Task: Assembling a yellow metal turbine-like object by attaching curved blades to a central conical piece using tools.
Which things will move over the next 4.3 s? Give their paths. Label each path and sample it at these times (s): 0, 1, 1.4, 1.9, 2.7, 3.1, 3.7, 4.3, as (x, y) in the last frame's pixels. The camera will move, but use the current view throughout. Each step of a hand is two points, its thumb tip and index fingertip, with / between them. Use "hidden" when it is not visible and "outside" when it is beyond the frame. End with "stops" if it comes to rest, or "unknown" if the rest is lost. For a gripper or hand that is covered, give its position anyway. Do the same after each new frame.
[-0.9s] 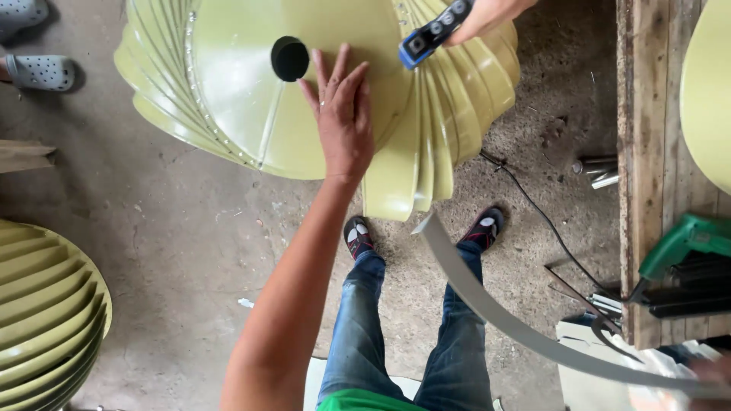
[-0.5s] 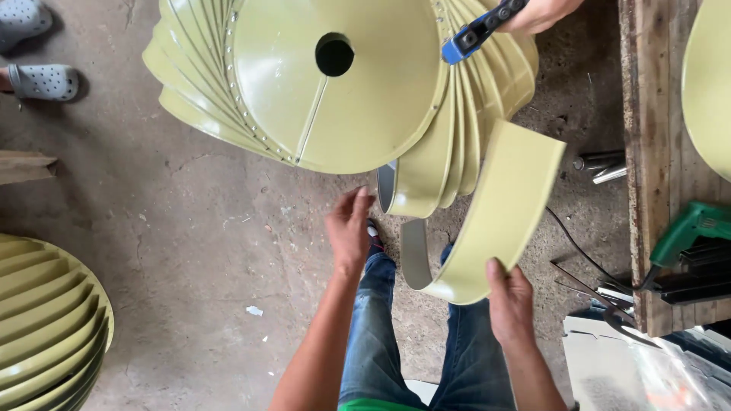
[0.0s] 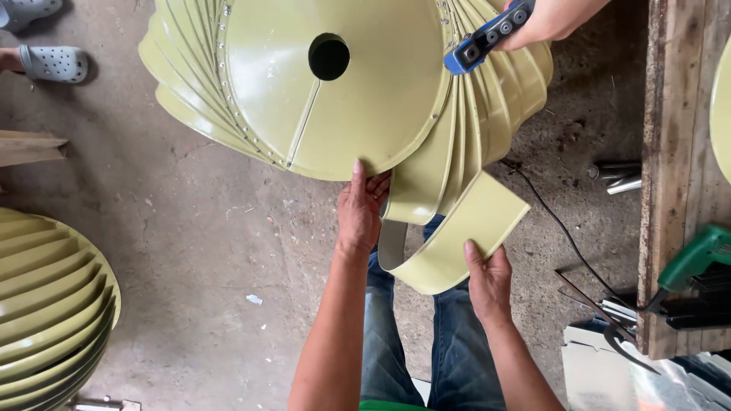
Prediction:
yellow turbine assembly with conical top: (336, 62) (349, 52) (344, 48) (348, 50) (354, 57) stops
curved yellow metal blade: (449, 251) (442, 178) (424, 178) (420, 176) (424, 186) (426, 183) (420, 179) (416, 180)
right hand: (473, 244)/(471, 233) (452, 171)/(482, 138) (443, 154)/(465, 123) (442, 147)/(469, 118) (442, 173)/(462, 145) (445, 165)/(467, 137) (441, 144)/(464, 118) (440, 140)/(460, 112)

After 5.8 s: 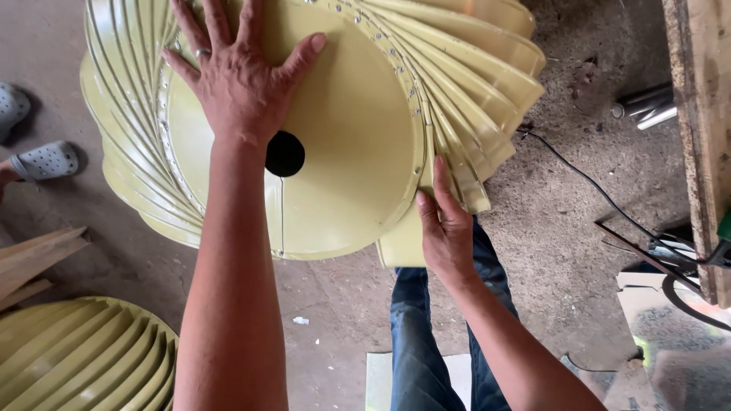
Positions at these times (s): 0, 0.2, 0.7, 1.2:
curved yellow metal blade: (407, 236) (406, 239) (403, 243) (405, 255)
left hand: (326, 42)/outside (325, 43)/outside (313, 39)/(256, 8) unknown

